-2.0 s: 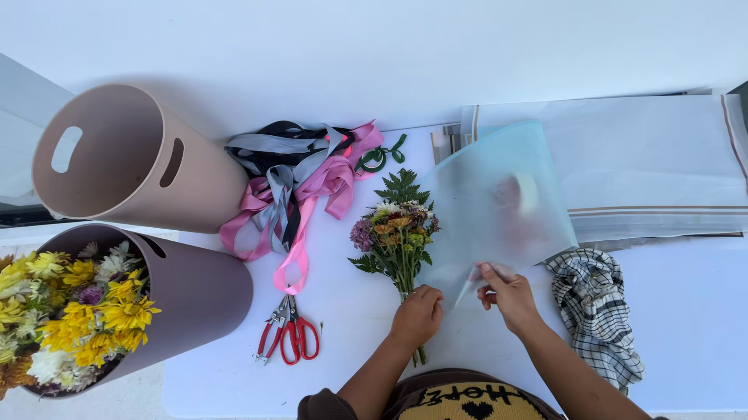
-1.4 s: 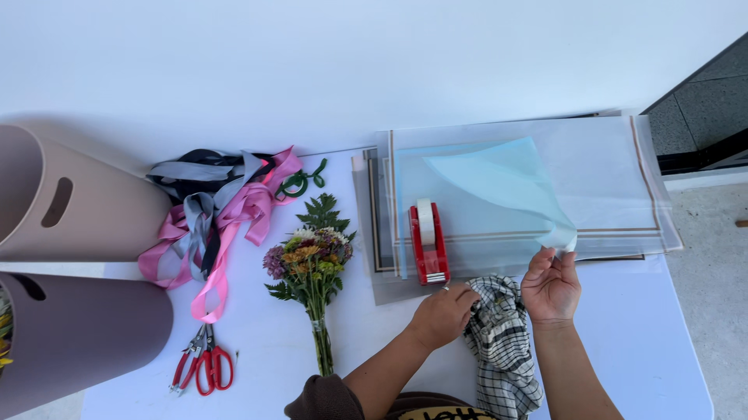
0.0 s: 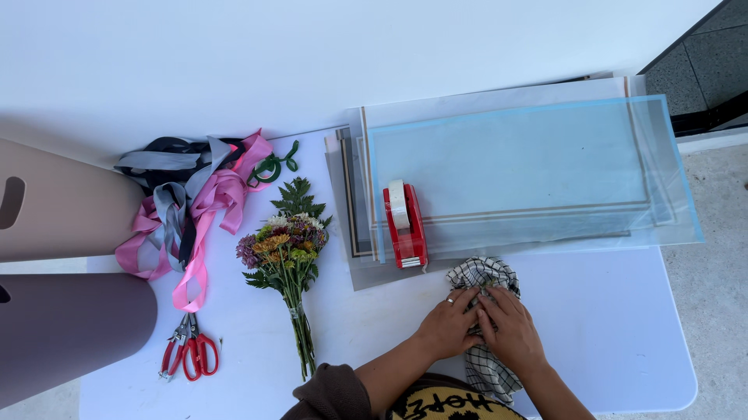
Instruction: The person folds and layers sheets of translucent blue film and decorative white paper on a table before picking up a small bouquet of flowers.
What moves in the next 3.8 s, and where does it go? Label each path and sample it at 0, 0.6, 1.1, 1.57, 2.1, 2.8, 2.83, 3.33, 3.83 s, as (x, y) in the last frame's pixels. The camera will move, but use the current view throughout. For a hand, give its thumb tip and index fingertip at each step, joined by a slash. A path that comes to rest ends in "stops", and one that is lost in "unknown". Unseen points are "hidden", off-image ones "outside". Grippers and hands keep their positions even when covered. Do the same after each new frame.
translucent blue film sheet: (532, 178) (532, 178) (532, 178) (519, 184) (524, 185) (507, 190) (505, 191) (470, 207) (404, 248)
red tape dispenser: (404, 226) (405, 226) (433, 217) (442, 221) (433, 262) (428, 238) (430, 236) (431, 205) (431, 205)
left hand: (480, 335)/(482, 301) (390, 270)/(394, 250) (391, 259)/(392, 256) (378, 251)/(370, 242) (388, 203)/(398, 203) (363, 202)/(378, 188) (358, 205)/(375, 193) (326, 261)/(345, 255) (230, 325)/(240, 328)
right hand: (485, 312)/(482, 294) (384, 278)/(424, 241) (415, 259)/(449, 240) (425, 262)/(461, 245) (426, 312)/(456, 284) (414, 279)/(442, 254) (414, 273)/(444, 251) (416, 281)/(444, 252) (416, 297)/(415, 291)

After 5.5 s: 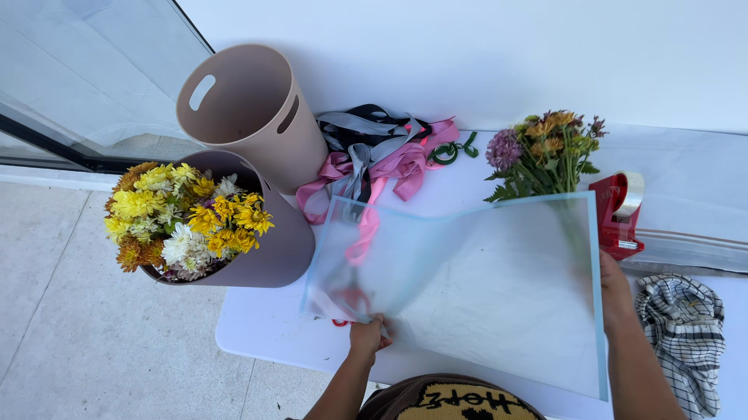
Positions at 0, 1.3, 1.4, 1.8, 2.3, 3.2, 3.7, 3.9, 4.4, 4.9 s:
translucent blue film sheet: (467, 286) (474, 279) (478, 284) (495, 282) (505, 316) stops
small flower bouquet: (552, 169) (517, 179) (503, 185) (498, 194) (457, 176) (371, 159) (364, 169) stops
left hand: (381, 316)/(380, 321) (405, 324)/(401, 314) (409, 328)/(405, 318) (430, 330)/(420, 342) (444, 358)/(444, 321) (421, 340)/(419, 304) (428, 341)/(424, 301) (435, 336)/(429, 287) (435, 338)/(422, 286) (498, 308)/(496, 283)
right hand: (585, 253)/(583, 257) (576, 261)/(586, 236) (549, 268)/(556, 245) (505, 275)/(514, 262) (445, 249)/(455, 241) (371, 226)/(383, 216) (401, 254)/(406, 243) (447, 294)/(465, 271) (474, 333)/(502, 302) (570, 302)/(597, 288)

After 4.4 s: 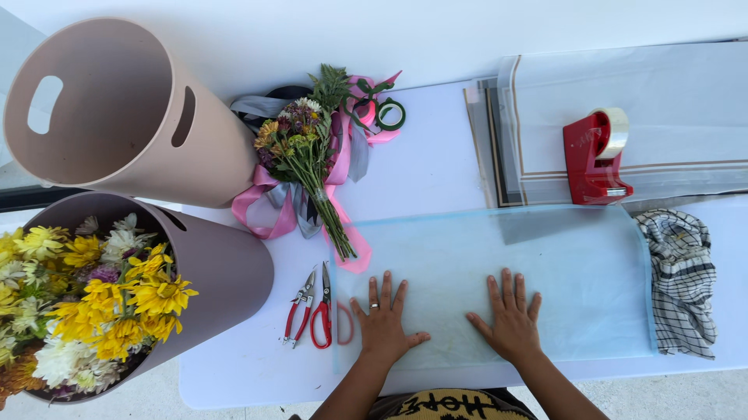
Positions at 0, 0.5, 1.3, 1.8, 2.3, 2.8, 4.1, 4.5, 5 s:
red tape dispenser: (596, 157) (596, 157) (614, 156) (640, 149) (607, 160) (588, 170) (612, 161) (582, 138) (580, 141)
white paper with gold border: (643, 123) (643, 123) (643, 123) (623, 133) (567, 133) (594, 125) (537, 138) (544, 130) (545, 125)
left hand: (431, 337)/(405, 281) (491, 287)/(483, 258) (526, 199)/(525, 174) (519, 159)/(522, 152) (462, 177)/(425, 184) (497, 181)/(452, 181) (499, 180)/(494, 186) (475, 181)/(465, 193) (463, 231)/(460, 229)
right hand: (469, 316)/(492, 276) (566, 266)/(590, 243) (611, 182)/(633, 178) (628, 180)/(653, 166) (604, 191)/(625, 181) (591, 197)/(614, 191) (615, 180)/(626, 177) (573, 170)/(610, 155) (537, 238)/(538, 239)

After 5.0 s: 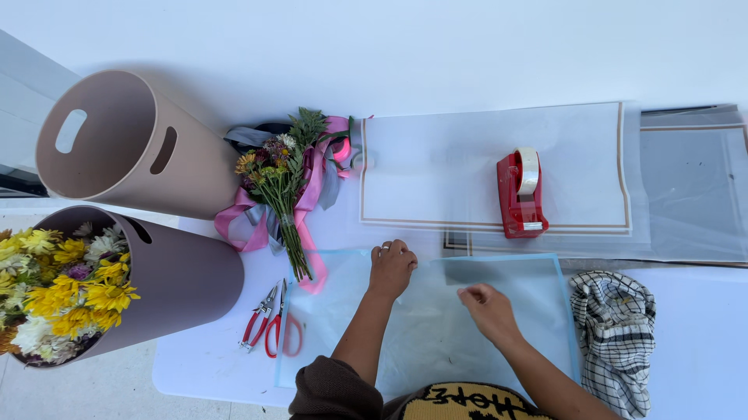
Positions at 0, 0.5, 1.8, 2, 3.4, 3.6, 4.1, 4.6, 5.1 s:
translucent blue film sheet: (427, 324) (449, 320) (376, 260) (379, 260) (379, 246) (385, 248) (374, 255) (389, 252) (394, 245)
left hand: (412, 267)/(411, 265) (392, 295)/(391, 291) (408, 316)/(401, 275) (417, 322)/(407, 278) (412, 307)/(414, 300) (413, 334)/(417, 323) (406, 310)/(414, 313) (379, 300)/(383, 302) (397, 299)/(404, 301)
right hand: (464, 285)/(469, 286) (388, 295)/(397, 294) (401, 285)/(400, 292) (405, 290)/(405, 297) (413, 284)/(408, 287) (421, 278)/(417, 277) (399, 313)/(405, 298) (443, 291)/(437, 294) (448, 281)/(448, 285)

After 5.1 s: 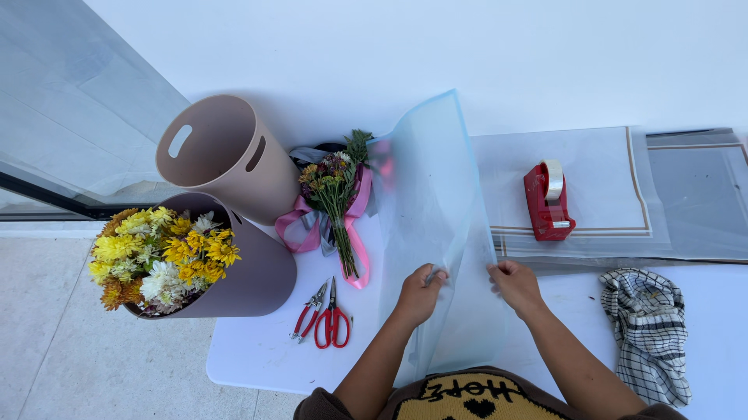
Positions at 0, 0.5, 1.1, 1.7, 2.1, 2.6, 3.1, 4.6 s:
translucent blue film sheet: (438, 239) (456, 260) (435, 273) (450, 271) (447, 279) (450, 289) (453, 293) (467, 313)
left hand: (446, 276)/(452, 280) (368, 293)/(373, 294) (326, 308)/(326, 304) (435, 336)/(442, 327) (399, 315)/(400, 293) (403, 336)/(404, 303) (416, 343)/(400, 311) (413, 343)/(412, 355)
right hand: (489, 267)/(488, 274) (538, 300)/(546, 301) (472, 325)/(480, 295) (460, 324)/(491, 308) (473, 330)/(499, 333) (512, 310)/(531, 329) (531, 325)/(560, 316) (487, 354)/(491, 369)

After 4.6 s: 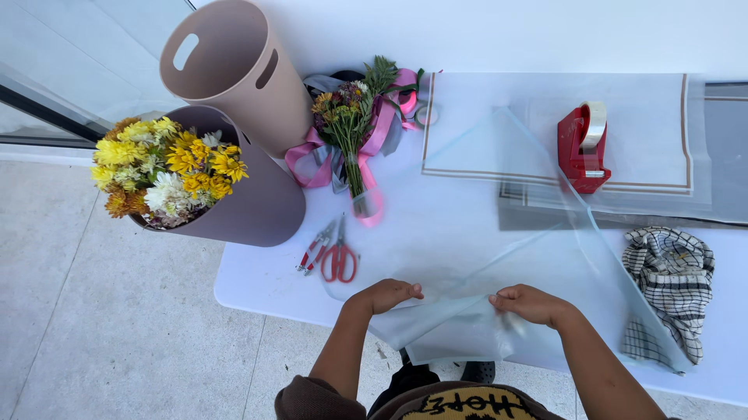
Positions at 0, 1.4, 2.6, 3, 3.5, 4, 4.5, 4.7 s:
translucent blue film sheet: (479, 257) (483, 249) (492, 222) (475, 227) (481, 224) (484, 221) (483, 220) (489, 222)
left hand: (421, 279)/(417, 293) (390, 229)/(385, 228) (399, 200)/(395, 200) (380, 217)/(375, 226) (401, 197)/(398, 196) (408, 191)/(399, 191) (430, 190)/(421, 172) (480, 219)/(474, 201)
right hand: (493, 299)/(495, 314) (535, 267)/(537, 262) (555, 224)/(562, 234) (542, 211)/(550, 233) (538, 218)/(553, 230) (552, 216)/(562, 226) stops

